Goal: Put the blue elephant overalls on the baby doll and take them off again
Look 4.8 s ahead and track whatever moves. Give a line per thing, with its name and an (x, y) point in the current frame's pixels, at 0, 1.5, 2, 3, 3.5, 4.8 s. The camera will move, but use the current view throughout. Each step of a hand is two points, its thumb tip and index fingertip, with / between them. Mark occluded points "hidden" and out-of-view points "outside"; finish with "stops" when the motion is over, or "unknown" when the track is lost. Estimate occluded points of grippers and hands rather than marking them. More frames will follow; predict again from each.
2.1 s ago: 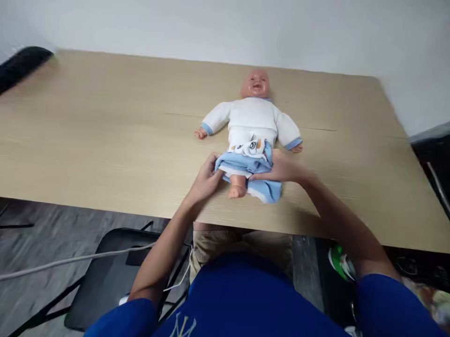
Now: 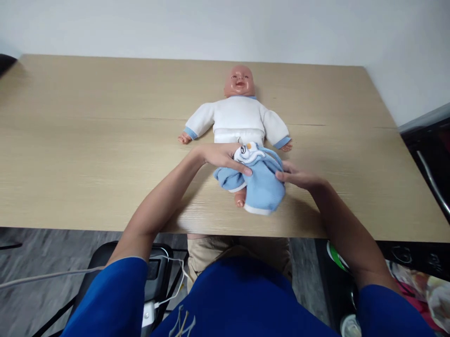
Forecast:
blue elephant overalls: (255, 176) (256, 163) (257, 168) (257, 174) (256, 177) (257, 179)
left hand: (250, 183)/(246, 176) (249, 180)/(251, 170) (258, 175)/(261, 162) (247, 187)/(265, 167) (244, 198)/(264, 180) (254, 184)/(261, 171)

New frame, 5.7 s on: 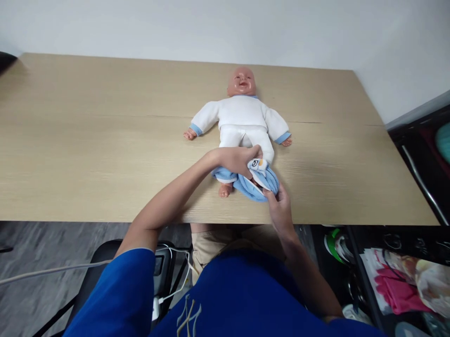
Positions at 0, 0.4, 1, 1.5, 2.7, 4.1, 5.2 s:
blue elephant overalls: (255, 180) (255, 175) (254, 164) (247, 165) (246, 161) (244, 147) (244, 147)
left hand: (250, 180)/(259, 162) (250, 179)/(258, 159) (253, 173)/(244, 166) (232, 167)/(230, 156) (226, 152)/(219, 152) (225, 129)/(219, 133) (224, 128)/(222, 132)
right hand: (261, 187)/(262, 180) (257, 183)/(267, 176) (264, 175)/(268, 162) (268, 167)/(267, 157) (267, 151)/(267, 151) (264, 135)/(266, 140) (268, 124)/(265, 134)

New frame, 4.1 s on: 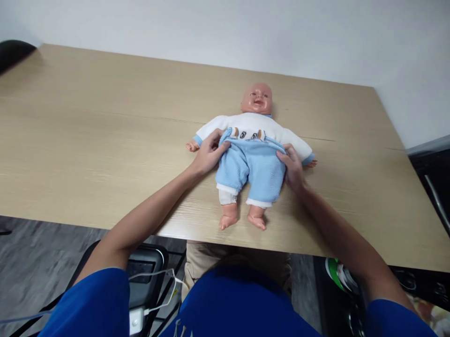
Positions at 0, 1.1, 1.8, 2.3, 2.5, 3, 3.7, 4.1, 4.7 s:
baby doll in white top: (253, 142) (255, 143) (254, 142) (255, 146) (253, 146) (254, 146) (255, 149) (256, 148) (258, 152)
left hand: (233, 141)/(227, 142) (233, 139)/(230, 141) (228, 136)/(230, 139) (238, 132)/(231, 136) (235, 131)/(229, 136) (229, 130)/(226, 138) (228, 128)/(226, 138) (224, 128)/(222, 130) (223, 135)/(223, 133)
right hand: (275, 151)/(276, 155) (280, 140)/(275, 147) (280, 145)/(276, 146) (276, 145)/(281, 145) (271, 144)/(277, 149) (283, 144)/(279, 147) (283, 142)/(287, 147) (262, 119)/(264, 117) (219, 128)/(216, 124)

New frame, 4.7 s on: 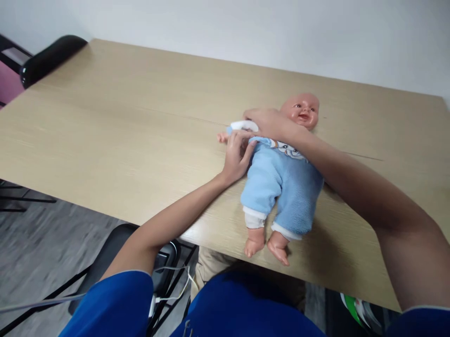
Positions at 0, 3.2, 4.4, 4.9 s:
left hand: (255, 143)/(254, 140) (269, 118)/(263, 123) (266, 132)/(271, 127) (264, 130)/(267, 126)
right hand: (248, 133)/(244, 128) (287, 129)/(296, 131) (294, 131)/(301, 141) (316, 164)/(323, 154)

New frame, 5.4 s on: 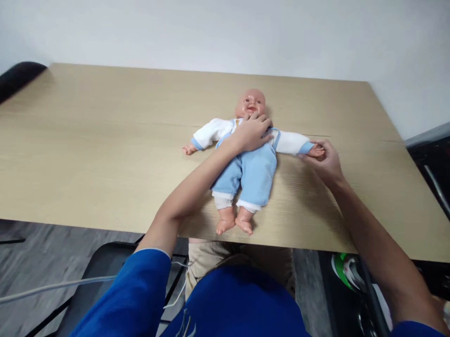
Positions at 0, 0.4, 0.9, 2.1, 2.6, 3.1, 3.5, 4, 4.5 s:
left hand: (271, 135)/(270, 130) (279, 130)/(281, 131) (276, 119)/(277, 121) (267, 128)/(266, 127) (258, 125)/(264, 120) (260, 128)/(264, 122) (263, 127)/(264, 124) (282, 126)/(277, 122) (264, 220)/(261, 206)
right hand: (295, 155)/(308, 147) (285, 126)/(291, 120) (267, 143)/(265, 140) unknown

